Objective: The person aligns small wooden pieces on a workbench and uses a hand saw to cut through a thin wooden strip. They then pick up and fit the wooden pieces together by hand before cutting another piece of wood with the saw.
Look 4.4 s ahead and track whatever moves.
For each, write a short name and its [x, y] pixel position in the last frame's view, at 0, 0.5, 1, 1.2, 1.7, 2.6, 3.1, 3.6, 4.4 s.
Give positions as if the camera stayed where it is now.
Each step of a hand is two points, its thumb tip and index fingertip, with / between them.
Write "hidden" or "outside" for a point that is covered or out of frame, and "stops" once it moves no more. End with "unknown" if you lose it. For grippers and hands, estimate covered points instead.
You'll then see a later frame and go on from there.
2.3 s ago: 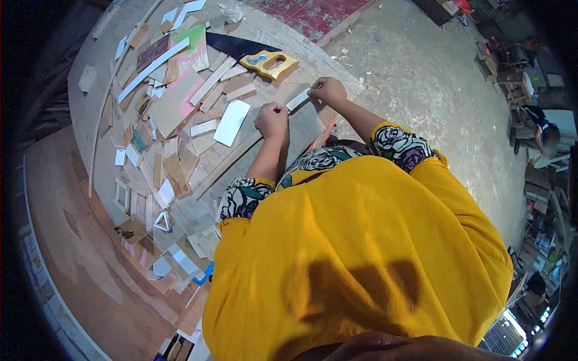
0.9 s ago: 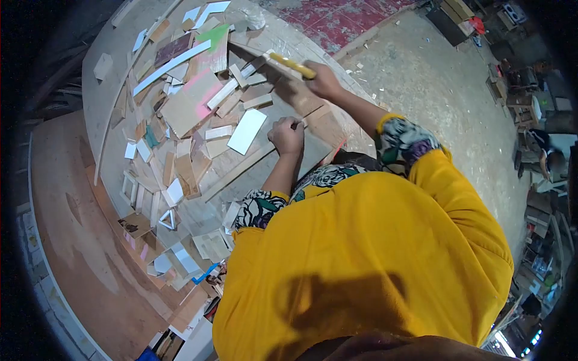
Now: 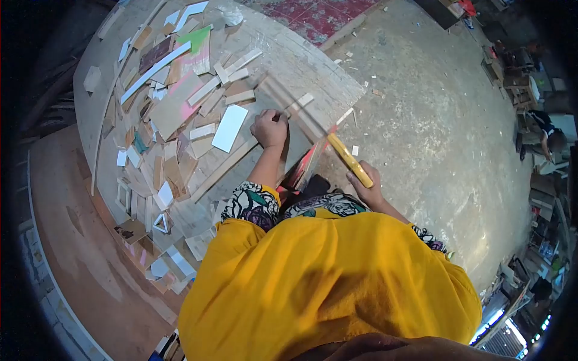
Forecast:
hand saw with yellow handle: [323, 132] [348, 150] [340, 155] [343, 156] [336, 156] [335, 154] [313, 126] [308, 121] [316, 119]
long thin wooden strip: [250, 144] [256, 142] [262, 138] [264, 138] [266, 137] [267, 137] [266, 137] [265, 136] [273, 139]
left hand: [284, 117]/[280, 116] [291, 111]/[288, 111] [296, 110]/[293, 109] [296, 111]/[293, 110] [296, 116]/[294, 110] [296, 114]/[294, 110] [296, 114]/[294, 108] [294, 117]/[293, 112] [305, 119]/[302, 112]
right hand: [347, 174]/[355, 176] [368, 195]/[374, 197] [363, 199]/[368, 199] [365, 198]/[370, 198] [357, 202]/[363, 199] [355, 203]/[360, 200] [336, 169]/[339, 164] [330, 163]/[334, 160] [336, 160]/[339, 161]

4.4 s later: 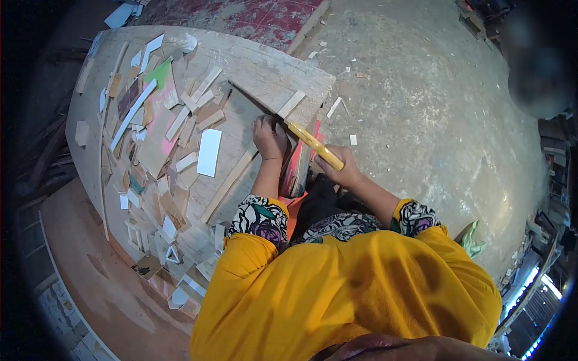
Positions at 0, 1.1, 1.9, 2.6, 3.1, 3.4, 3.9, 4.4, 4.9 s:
hand saw with yellow handle: [285, 123] [334, 168] [336, 168] [334, 164] [336, 162] [341, 161] [331, 160] [311, 144] [309, 142]
right hand: [317, 161]/[321, 160] [366, 212]/[372, 213] [368, 212]/[375, 212] [368, 212]/[377, 212] [369, 209]/[376, 206] [373, 206]/[379, 205] [363, 207]/[370, 204] [344, 187]/[349, 185] [341, 184]/[345, 183]

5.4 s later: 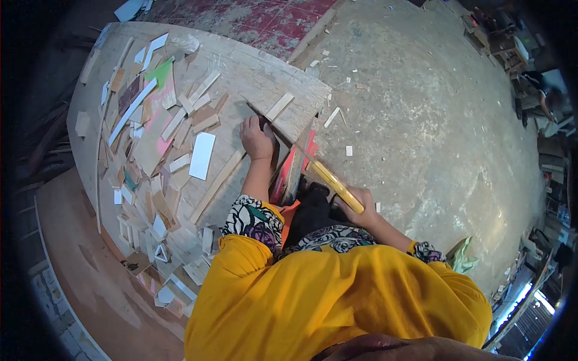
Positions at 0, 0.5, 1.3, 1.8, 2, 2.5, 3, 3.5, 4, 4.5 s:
hand saw with yellow handle: [307, 157] [298, 151] [299, 147] [282, 130] [281, 120] [294, 146] [286, 135] [311, 164] [313, 160] [296, 146]
right hand: [337, 202]/[340, 197] [329, 196]/[335, 195] [328, 191]/[332, 187] [311, 171]/[309, 164] [309, 159]/[310, 158] [324, 191]/[330, 189] [311, 177]/[316, 177] [337, 211]/[341, 209] [342, 203]/[347, 202] [322, 191]/[325, 188]

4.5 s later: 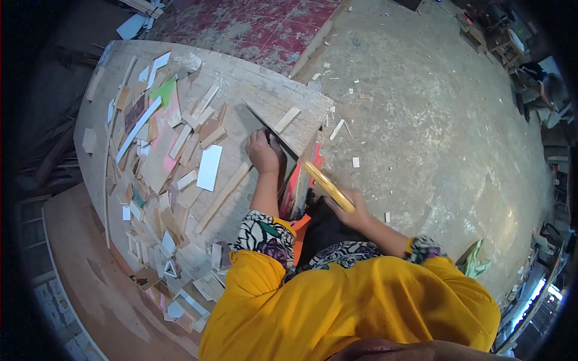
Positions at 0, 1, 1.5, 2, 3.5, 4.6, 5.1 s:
hand saw with yellow handle: [301, 160] [285, 151] [306, 176] [314, 132] [191, 96] stops
long thin wooden strip: [245, 169] [245, 167] [234, 180] [232, 182] [229, 182] [226, 183] [223, 191]
short wooden strip piece: hidden hidden [291, 118] [291, 118] [286, 126] [215, 143] [215, 143]
left hand: [271, 138]/[265, 130] [269, 134]/[263, 129] [270, 136]/[265, 129] [280, 140]/[274, 131] [277, 143]/[272, 131] [248, 170]/[234, 162] [247, 169]/[237, 162]
right hand: [328, 204]/[332, 201] [320, 187]/[319, 179] [336, 217]/[334, 208] [351, 166]/[350, 160] [292, 119]/[288, 113] [251, 120]/[239, 122] [258, 136]/[245, 135]

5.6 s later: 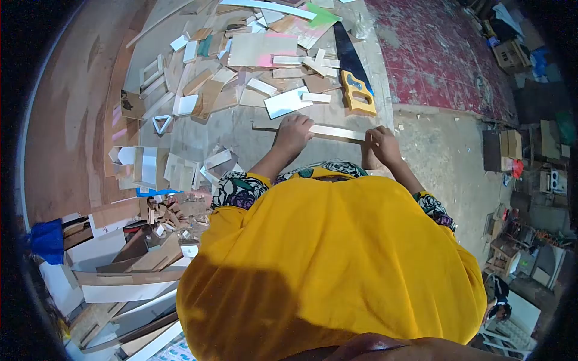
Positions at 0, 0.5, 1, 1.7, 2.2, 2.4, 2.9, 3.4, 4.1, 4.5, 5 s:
long thin wooden strip: [312, 129] [331, 123] [311, 117] [263, 147] [308, 134] [330, 131] [358, 125] [358, 122] [346, 122] [330, 125] [302, 178]
white rectangular board: [288, 103] [288, 103] [288, 103] [280, 76] [344, 95] [369, 105] [379, 120] [373, 118] [359, 118] [355, 108] [312, 72]
left hand: [311, 135]/[312, 124] [328, 132]/[323, 121] [317, 115]/[316, 112] [268, 154]/[264, 149] [312, 137]/[310, 128] [331, 138]/[334, 127] [363, 121]/[361, 126] [360, 118]/[356, 126] [350, 120]/[348, 126] [331, 126]/[331, 133] [321, 154]/[317, 155]
right hand: [371, 140]/[369, 136] [399, 96]/[396, 91] [331, 54]/[331, 55] [292, 77]/[290, 70] [360, 96]/[351, 79] [389, 112]/[380, 87] [396, 121]/[394, 103] [397, 119]/[393, 95] [378, 117]/[375, 97] [372, 104]/[366, 87] [367, 114]/[367, 106]

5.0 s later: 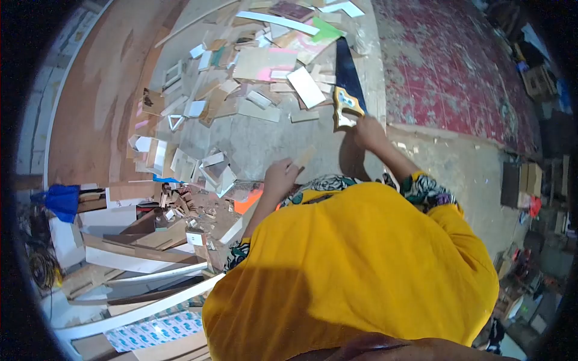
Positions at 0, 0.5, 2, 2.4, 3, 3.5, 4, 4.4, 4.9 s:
hand saw with yellow handle: [348, 88] [350, 89] [352, 214] [348, 209] [348, 208] [347, 210] [346, 213] [347, 212] [347, 219]
long thin wooden strip: [275, 187] [279, 167] [311, 151] stops
left hand: [295, 166]/[294, 167] [335, 177]/[328, 174] [345, 155]/[345, 151] [339, 153]/[345, 148] [345, 158]/[345, 154] [341, 155]/[344, 152] [340, 156]/[345, 152] [340, 156]/[344, 151] [343, 161]/[344, 154]
right hand: [356, 131]/[358, 124] [348, 124]/[348, 114] [333, 241]/[337, 245] [326, 239]/[330, 243] [326, 240]/[330, 246] [326, 241]/[330, 247] [326, 242]/[330, 247] [325, 242]/[330, 247] [321, 247]/[327, 251]

